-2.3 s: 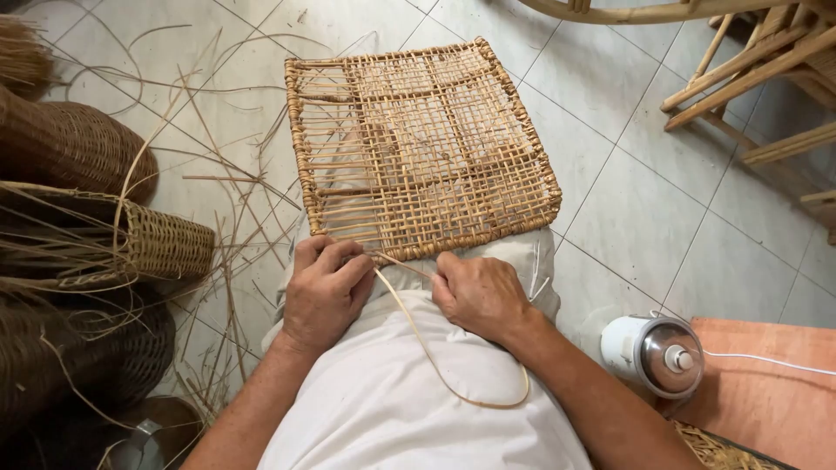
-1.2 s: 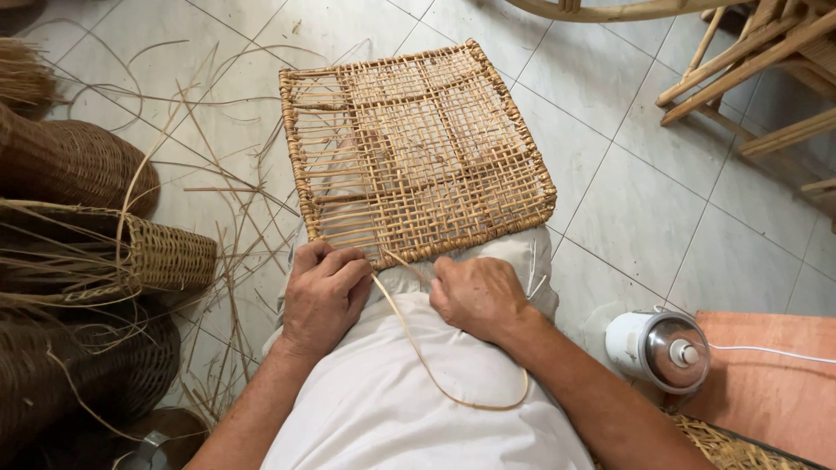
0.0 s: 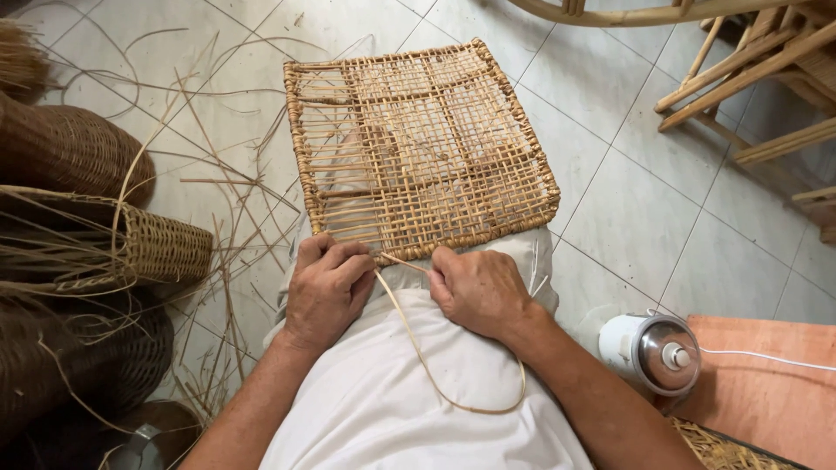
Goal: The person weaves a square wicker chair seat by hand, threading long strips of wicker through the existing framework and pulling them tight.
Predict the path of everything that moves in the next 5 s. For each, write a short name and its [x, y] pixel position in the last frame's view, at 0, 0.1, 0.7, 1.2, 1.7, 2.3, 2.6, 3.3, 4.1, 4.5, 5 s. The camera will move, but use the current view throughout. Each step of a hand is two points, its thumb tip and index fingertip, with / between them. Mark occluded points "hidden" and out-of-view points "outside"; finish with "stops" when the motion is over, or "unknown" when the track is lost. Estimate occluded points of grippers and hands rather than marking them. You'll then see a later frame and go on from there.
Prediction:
long thin wicker strip: [462, 407] [461, 405] [457, 396] [457, 396] [454, 399] [453, 402] [453, 402] [450, 396] stops
right hand: [430, 272]/[448, 279] [431, 271]/[448, 279] [433, 271]/[450, 279] [428, 271]/[442, 276] [426, 271]/[438, 278] [422, 272]/[434, 279] [419, 271]/[429, 279] [418, 271]/[431, 276] [422, 273]/[435, 279] [420, 273]/[432, 279] [417, 271]/[425, 278]

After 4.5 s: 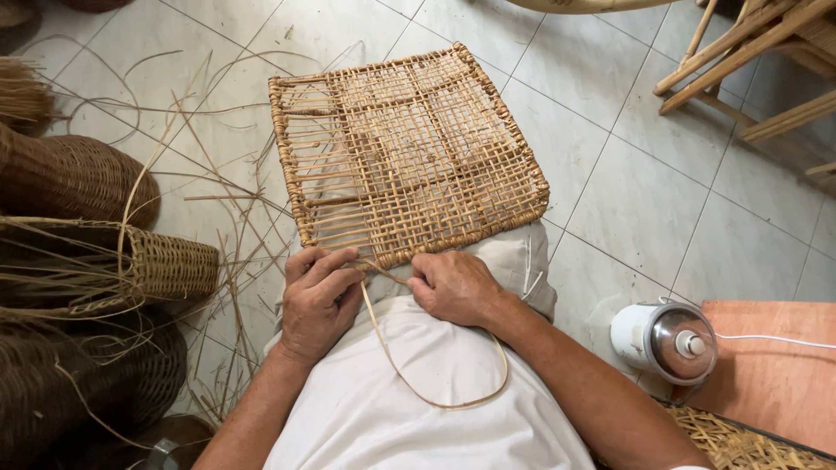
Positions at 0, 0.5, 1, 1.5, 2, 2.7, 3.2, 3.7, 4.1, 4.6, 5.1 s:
right hand: [410, 280]/[423, 285] [407, 278]/[417, 284] [402, 277]/[413, 283] [397, 294]/[400, 295] [399, 286]/[402, 288] [399, 286]/[404, 289] [395, 287]/[400, 290] [385, 282]/[390, 285] [380, 280]/[389, 282] [372, 278]/[386, 286] [370, 276]/[386, 286]

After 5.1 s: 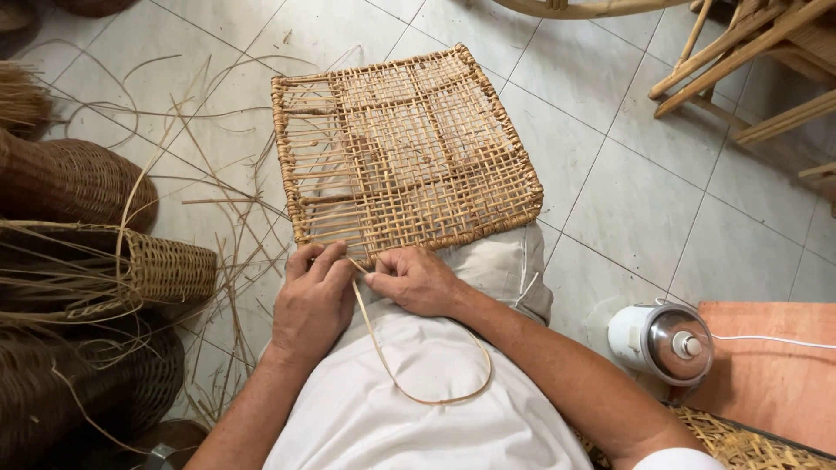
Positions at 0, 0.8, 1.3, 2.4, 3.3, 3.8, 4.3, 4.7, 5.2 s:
square woven wicker seat: [405, 154] [404, 153] [404, 152] [406, 150] [406, 150] [407, 152] [407, 153] [399, 157] [389, 160]
long thin wicker strip: [436, 402] [428, 398] [418, 394] [420, 395] [419, 389] [418, 400] [407, 403] [380, 393] [372, 360]
left hand: [350, 272]/[351, 269] [348, 272]/[351, 273] [344, 272]/[347, 272] [343, 272]/[342, 267] [342, 271]/[339, 269] [339, 276]/[342, 269] [339, 276]/[339, 267] [306, 274]/[326, 250] [328, 255]/[325, 252]
right hand: [367, 278]/[383, 289] [367, 280]/[386, 288] [356, 273]/[373, 283] [363, 279]/[382, 287] [360, 281]/[381, 288] [360, 280]/[381, 287] [354, 266]/[367, 273] [337, 263]/[359, 266] [376, 259]/[359, 258]

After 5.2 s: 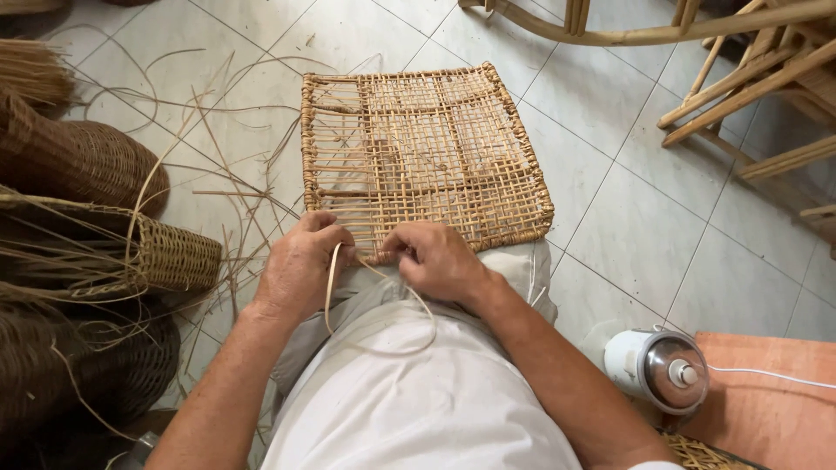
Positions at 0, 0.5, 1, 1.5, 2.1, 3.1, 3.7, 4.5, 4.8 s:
long thin wicker strip: [389, 354] [383, 344] [373, 392] [286, 159] [286, 200] [291, 194] [288, 189] [334, 174] [302, 96]
left hand: [355, 249]/[352, 246] [346, 257]/[348, 247] [335, 217]/[344, 226] [215, 106]/[237, 73] [360, 287]/[365, 279] [347, 335]/[332, 336] [300, 181]/[298, 187] [341, 171]/[327, 172] [307, 95]/[301, 96]
right hand: [402, 256]/[386, 254] [346, 266]/[372, 247] [353, 266]/[378, 247] [358, 269]/[383, 249] [360, 268]/[380, 249] [362, 271]/[381, 249] [357, 271]/[380, 251] stops

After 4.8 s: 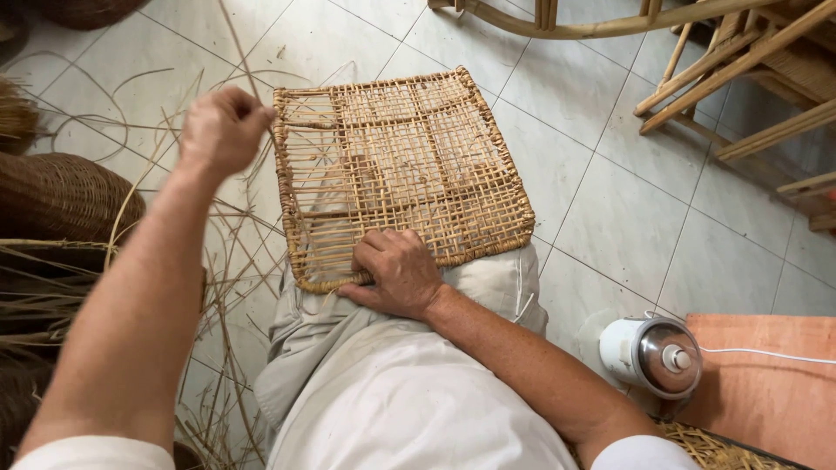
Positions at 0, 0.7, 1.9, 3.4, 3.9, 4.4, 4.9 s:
long thin wicker strip: [268, 120] [256, 145] [286, 235] [345, 175] [352, 170] [350, 171] [328, 173]
left hand: [274, 119]/[267, 120] [251, 107]/[258, 127] [350, 209]/[342, 208] [343, 297]/[339, 298] [343, 298]/[339, 297] [350, 298]/[345, 296] [355, 296]/[345, 297]
right hand: [337, 290]/[361, 269] [342, 285]/[367, 267] [347, 286]/[360, 270] [340, 219]/[351, 227] [343, 217]/[353, 227] [350, 208]/[359, 217] [339, 222]/[349, 230]

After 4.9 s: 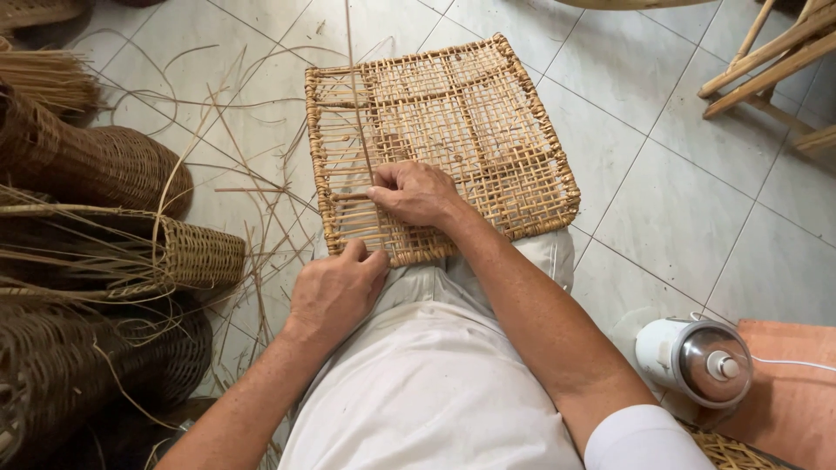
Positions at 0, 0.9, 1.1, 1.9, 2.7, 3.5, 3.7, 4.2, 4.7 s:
square woven wicker seat: [435, 149] [434, 148] [435, 152] [434, 153] [431, 148] [425, 147] [427, 155] [432, 154] [410, 156]
long thin wicker strip: [362, 141] [370, 131] [372, 131] [369, 136] [365, 130] [360, 98] [359, 100] [313, 123] [259, 180]
left hand: [383, 268]/[374, 268] [383, 264]/[373, 264] [374, 266]/[371, 264] [371, 245]/[369, 234] [382, 167]/[368, 166] [366, 152]/[358, 152] [359, 161]/[353, 153] [349, 165]/[345, 161] [329, 222]/[333, 232]
right hand: [371, 192]/[380, 201] [376, 182]/[387, 194] [377, 183]/[388, 195] [377, 189]/[386, 198] [372, 198]/[382, 206] [388, 245]/[390, 213] [474, 226]/[488, 186] [577, 182]/[583, 168] [547, 95]/[550, 78]

